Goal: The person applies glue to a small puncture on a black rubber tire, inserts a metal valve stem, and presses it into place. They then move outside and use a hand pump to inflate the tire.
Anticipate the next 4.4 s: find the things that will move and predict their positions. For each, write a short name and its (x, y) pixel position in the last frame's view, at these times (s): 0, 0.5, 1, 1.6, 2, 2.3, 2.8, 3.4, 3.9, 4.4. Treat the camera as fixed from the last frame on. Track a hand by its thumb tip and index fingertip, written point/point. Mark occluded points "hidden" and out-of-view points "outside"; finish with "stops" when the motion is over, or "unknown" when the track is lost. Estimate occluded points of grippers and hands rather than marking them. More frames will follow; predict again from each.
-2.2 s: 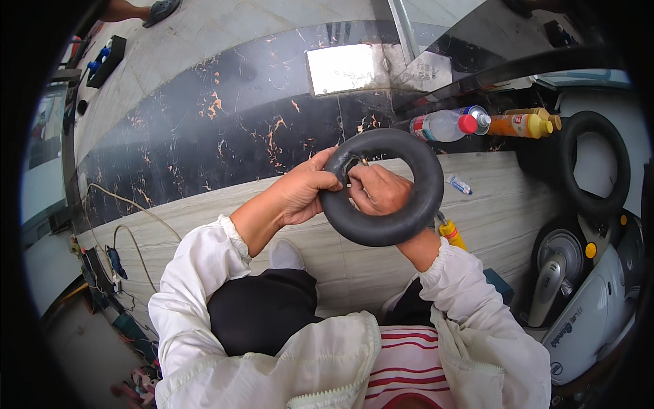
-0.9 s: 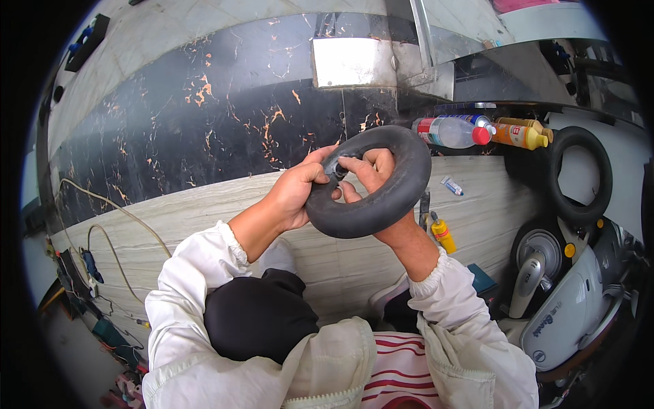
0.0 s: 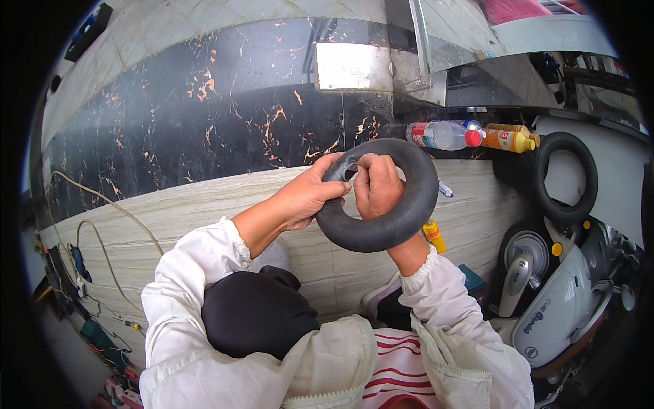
black rubber inner tube: (377, 195) (367, 188) (365, 191) (344, 169) (313, 155) (293, 172) (284, 176) (284, 185) (294, 177) (345, 180)
left hand: (349, 186)/(349, 159) (340, 174)/(341, 163) (338, 175)/(337, 168) (328, 165)/(329, 159) (323, 166)/(328, 171) (322, 171)/(332, 174) (321, 177)/(330, 180) (317, 180)/(329, 182) (313, 176)/(323, 182) (325, 178)/(323, 172)
right hand: (360, 172)/(363, 163) (346, 172)/(347, 161) (347, 174)/(345, 168) (364, 187)/(359, 165) (336, 173)/(332, 185) (322, 190)/(326, 197) (319, 196)/(321, 197) (324, 197)/(327, 200) (325, 192)/(325, 205) (334, 180)/(326, 193)

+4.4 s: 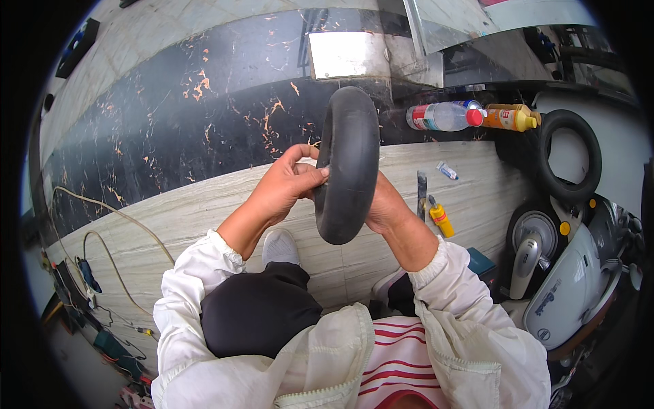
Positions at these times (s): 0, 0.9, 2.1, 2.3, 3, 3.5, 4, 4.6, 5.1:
black rubber inner tube: (347, 166) (360, 173) (343, 165) (343, 163) (302, 186) (288, 208) (297, 206) (306, 205) (317, 130)
left hand: (327, 166)/(324, 160) (326, 170)/(323, 162) (322, 171)/(324, 166) (323, 167)/(328, 162) (309, 172)/(310, 158) (310, 169)/(304, 134) (312, 165)/(306, 145) (314, 169)/(307, 149) (299, 155)/(289, 137)
right hand: (336, 167)/(329, 181) (339, 177)/(331, 167) (332, 172)/(322, 170) (335, 168)/(323, 170) (322, 173)/(319, 174) (317, 189)/(321, 184) (313, 195)/(312, 191) (311, 198)/(310, 194) (370, 159)/(357, 141)

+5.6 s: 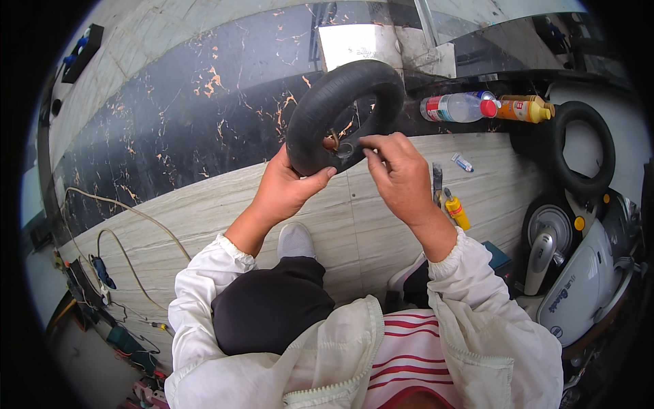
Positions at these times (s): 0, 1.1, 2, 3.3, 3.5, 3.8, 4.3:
black rubber inner tube: (344, 119) (335, 114) (371, 146) (387, 186) (365, 184) (343, 172) (448, 196)
left hand: (333, 173)/(328, 141) (329, 169)/(321, 138) (342, 189)/(343, 157) (338, 164)/(342, 142) (331, 160)/(342, 144) (328, 150)/(343, 149) (417, 178)/(412, 157)
right hand: (371, 153)/(371, 139) (362, 176)/(370, 166) (359, 141)/(344, 135) (352, 150)/(347, 146) (359, 158)/(354, 150) (385, 177)/(385, 148) (463, 182)/(471, 141)

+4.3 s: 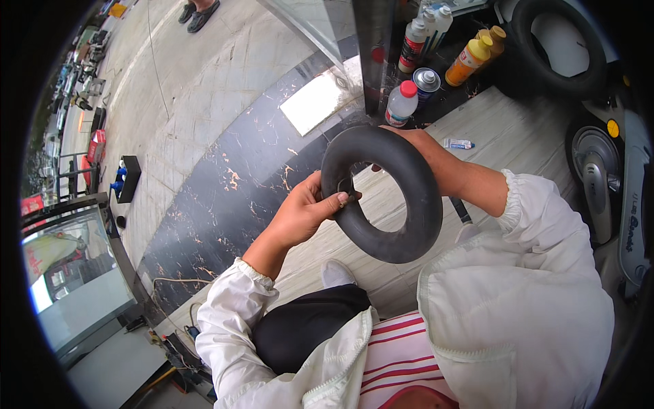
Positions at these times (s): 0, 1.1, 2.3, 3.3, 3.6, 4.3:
black rubber inner tube: (381, 194) (410, 208) (408, 192) (322, 239) (304, 219) (244, 386)
left hand: (346, 194)/(348, 178) (399, 211)/(397, 210) (401, 211)/(402, 207) (285, 241)/(259, 214) (282, 250)/(257, 223) (246, 400)/(246, 395)
right hand: (379, 177)/(361, 143) (451, 241)/(439, 219) (440, 233)/(431, 207) (453, 191)/(441, 174) (537, 160)/(531, 141) (547, 293)/(546, 293)

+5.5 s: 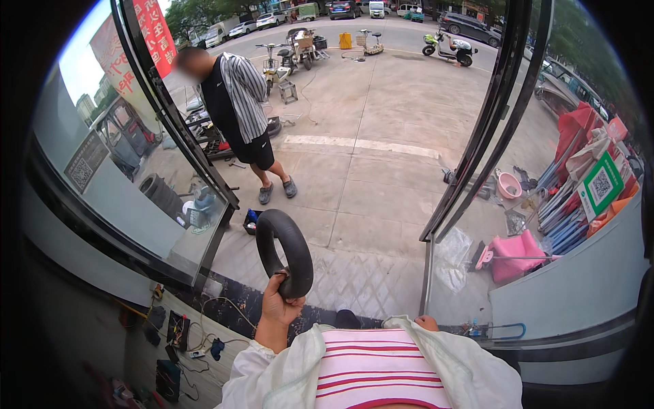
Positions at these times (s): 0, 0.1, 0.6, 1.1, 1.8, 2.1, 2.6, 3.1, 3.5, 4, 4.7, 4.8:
black rubber inner tube: (284, 255) (285, 228) (305, 131) (335, 100) (346, 70) (340, 63) (346, 49) (342, 42) (336, 40) (339, 33) (334, 30) (334, 30)
left hand: (280, 272)/(287, 273) (280, 249)/(286, 244) (302, 146)/(303, 143) (331, 107)/(332, 106) (344, 73)/(343, 73) (337, 67)/(338, 68) (345, 51)/(345, 51) (342, 44)/(342, 44) (335, 42)/(335, 42) (337, 35)/(338, 35) (333, 31)/(334, 32) (334, 31)/(334, 31)
right hand: (418, 320)/(418, 322) (420, 308)/(421, 310) (427, 261)/(429, 265) (377, 119)/(377, 112) (354, 73)/(354, 69) (350, 62)/(348, 61) (352, 50)/(351, 46) (346, 42)/(346, 41) (340, 40)/(339, 39) (340, 33)/(341, 32) (336, 30)/(336, 29) (336, 29)/(336, 29)

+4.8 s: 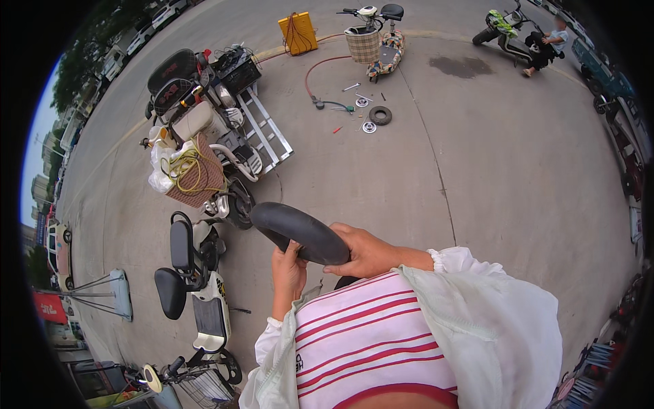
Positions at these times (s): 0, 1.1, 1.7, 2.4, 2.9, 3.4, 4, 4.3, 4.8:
black rubber inner tube: (299, 233) (270, 39) (311, 10) (321, 16) (322, 38) (334, 90) (346, 117) (345, 107) (341, 110)
left hand: (295, 236)/(297, 230) (266, 46)/(267, 47) (300, 9)/(305, 14) (317, 12)/(320, 15) (319, 33)/(319, 35) (335, 79)/(329, 85) (343, 111)/(345, 115) (336, 95)/(338, 99) (338, 105)/(340, 107)
right hand: (330, 272)/(317, 242) (272, 41)/(274, 40) (300, 13)/(305, 12) (307, 16)/(312, 18) (308, 31)/(316, 36) (327, 87)/(329, 88) (342, 116)/(344, 119) (341, 108)/(344, 111) (336, 110)/(339, 113)

